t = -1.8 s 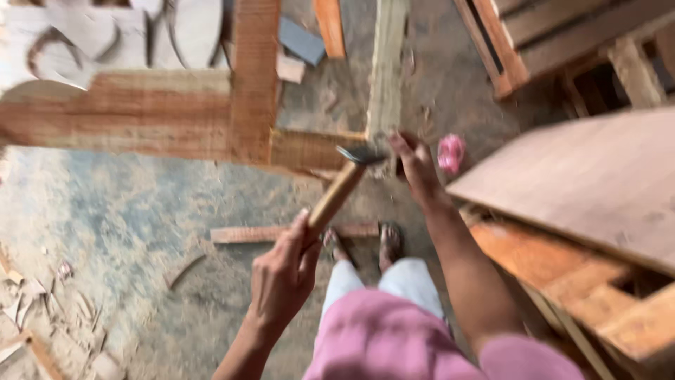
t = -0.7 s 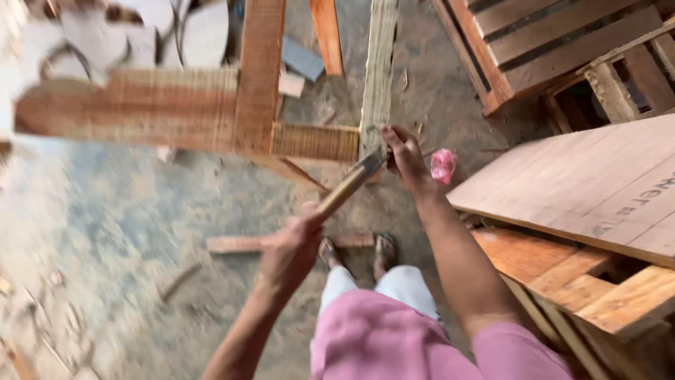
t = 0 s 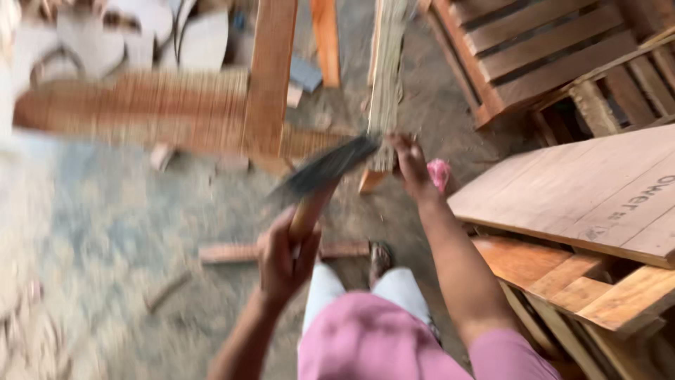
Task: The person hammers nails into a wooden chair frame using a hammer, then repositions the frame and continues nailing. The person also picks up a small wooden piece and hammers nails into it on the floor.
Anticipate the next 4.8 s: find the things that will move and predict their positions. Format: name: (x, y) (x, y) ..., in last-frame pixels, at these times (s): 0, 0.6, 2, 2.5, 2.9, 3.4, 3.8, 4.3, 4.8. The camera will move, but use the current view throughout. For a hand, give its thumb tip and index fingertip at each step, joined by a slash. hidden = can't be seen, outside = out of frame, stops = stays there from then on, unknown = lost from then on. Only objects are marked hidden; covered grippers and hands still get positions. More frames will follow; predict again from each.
wooden-handled hammer: (314, 201) (142, 210) (122, 58) (117, 53) (122, 56) (119, 55) (121, 45) outside hidden
wooden chair frame: (266, 106) (234, 72) (188, 37) (157, 17) (146, 24) (126, 21) (245, 76) (188, 40) (184, 63)
left hand: (307, 229)/(296, 222) (165, 237)/(163, 237) (101, 85)/(107, 79) (95, 76)/(100, 74) (99, 79)/(102, 78) (108, 76)/(113, 78) (108, 66)/(122, 68) outside (293, 14)/(308, 1)
right hand: (390, 132)/(385, 133) (397, 152)/(398, 158) (264, 177)/(268, 172) (236, 151)/(225, 159) (227, 154)/(227, 153) (126, 165)/(135, 165) (90, 141)/(108, 140) (87, 158)/(99, 161) (52, 123)/(54, 126)

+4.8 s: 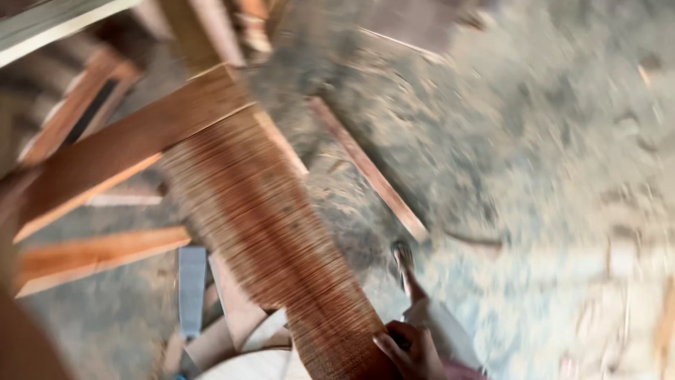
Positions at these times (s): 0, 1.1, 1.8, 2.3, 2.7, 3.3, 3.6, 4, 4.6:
wooden-handled hammer: hidden hidden outside outside outside outside (431, 244) (354, 280) (352, 285)
wooden chair frame: (185, 132) (455, 178) outside outside outside (583, 195) (516, 195) stops
right hand: (379, 337)/(383, 342) outside outside outside outside outside (528, 352)/(522, 342) (422, 224)/(427, 223) (407, 232)/(415, 226)

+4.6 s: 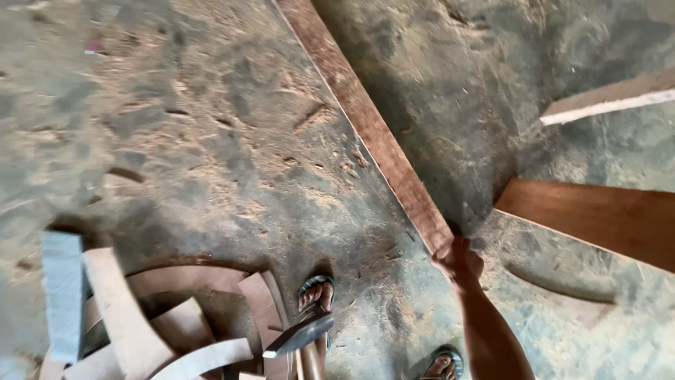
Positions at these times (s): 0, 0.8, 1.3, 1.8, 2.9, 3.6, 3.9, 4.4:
wooden-handled hammer: (306, 354) outside hidden hidden hidden outside outside outside
left hand: (348, 351)/(343, 354) outside unknown
right hand: (432, 248)/(449, 237) outside unknown

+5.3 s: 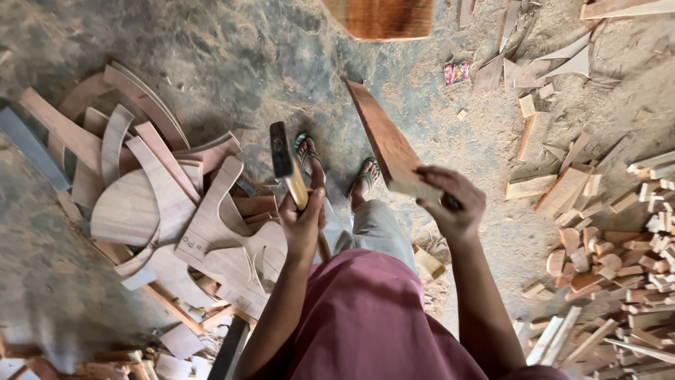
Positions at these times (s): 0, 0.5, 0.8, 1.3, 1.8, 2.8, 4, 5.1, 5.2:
wooden-handled hammer: (295, 185) (292, 228) (300, 229) (277, 223) (283, 211) (266, 207) (280, 157) (305, 61) (311, 54)
reddish wooden slat: (388, 142) (353, 164) (355, 166) (352, 161) (362, 158) (334, 145) (356, 129) (365, 69) (375, 67)
bunch of dark nails: (451, 202) hidden hidden hidden hidden hidden hidden (417, 85) (423, 80)
left hand: (320, 190)/(319, 197) (329, 240)/(325, 222) (334, 239)/(330, 222) (315, 230)/(309, 215) (321, 220)/(313, 206) (302, 209)/(299, 216) (324, 161)/(300, 137) (352, 75)/(346, 49) (356, 73)/(346, 55)
right hand: (411, 198)/(421, 179) (354, 243)/(357, 222) (356, 244)/(360, 222) (370, 223)/(382, 209) (388, 226)/(391, 221) (364, 223)/(366, 215) (355, 150)/(354, 129) (395, 85)/(397, 66) (399, 81)/(400, 64)

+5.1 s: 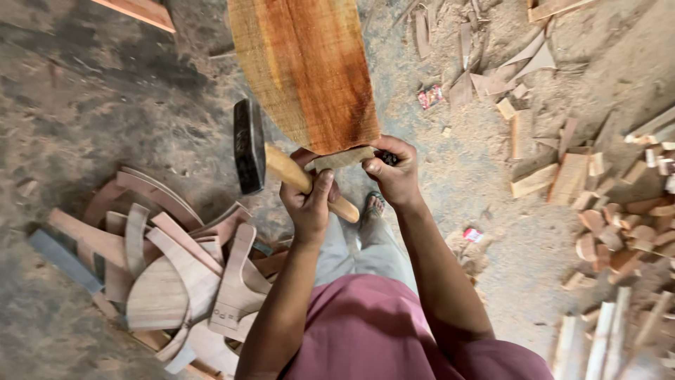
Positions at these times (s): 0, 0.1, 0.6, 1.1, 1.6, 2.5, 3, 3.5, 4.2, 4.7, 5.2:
wooden-handled hammer: (287, 171) (291, 162) (284, 166) (277, 161) (268, 157) (270, 161) (272, 164) (278, 164) (296, 164) (302, 161) (312, 157)
wooden chair frame: (304, 63) (304, 63) (304, 63) (304, 63) (304, 63) (304, 63) (304, 63) (304, 63) (304, 63) (315, 77) (310, 79)
reddish wooden slat: (340, 159) (346, 153) (362, 121) (377, 89) (383, 92) (385, 92) (383, 94) (382, 94) (384, 98) hidden hidden
bunch of dark nails: (388, 158) (392, 153) (394, 138) (396, 138) (398, 139) (399, 137) (396, 144) (396, 141) hidden hidden hidden
left hand: (329, 173)/(319, 151) (332, 168)/(320, 154) (331, 161)/(324, 163) (319, 165)/(307, 159) (316, 148)/(288, 150) (315, 153)/(282, 147) (318, 150)/(287, 146) (318, 150)/(288, 145) (325, 163)/(297, 159) (316, 157)/(292, 148) (318, 154)/(298, 139)
right hand: (369, 164)/(367, 145) (371, 160)/(369, 143) (370, 152)/(367, 133) (370, 154)/(366, 129) (369, 154)/(366, 130) (370, 152)/(367, 128) (365, 158)/(362, 135) (367, 153)/(365, 130) (387, 124)/(368, 123) (381, 77)/(352, 87) (392, 70)/(361, 85)

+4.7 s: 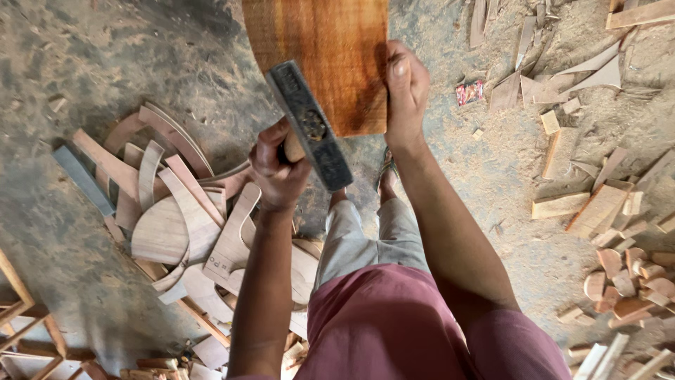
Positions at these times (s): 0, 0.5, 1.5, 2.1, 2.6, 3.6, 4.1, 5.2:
wooden-handled hammer: (301, 137) (311, 136) (301, 119) (300, 117) (305, 116) (307, 122) (308, 120) (308, 114)
wooden chair frame: (322, 47) (310, 49) outside stops
bunch of dark nails: hidden hidden (420, 193) (407, 202) (401, 192) (423, 121) (422, 127) (417, 130)
left hand: (318, 137)/(292, 122) (319, 134)/(298, 114) (319, 127)/(301, 116) (321, 129)/(300, 117) (325, 132)/(299, 113) (326, 132)/(293, 117) (325, 131)/(294, 117) (322, 123)/(299, 115)
right hand: (401, 61)/(370, 66) (417, 54)/(380, 66) (423, 178)/(425, 156) (408, 177)/(402, 163) (408, 166)/(403, 160) (381, 111)/(388, 106) (379, 119)/(378, 116) (378, 112)/(381, 110)

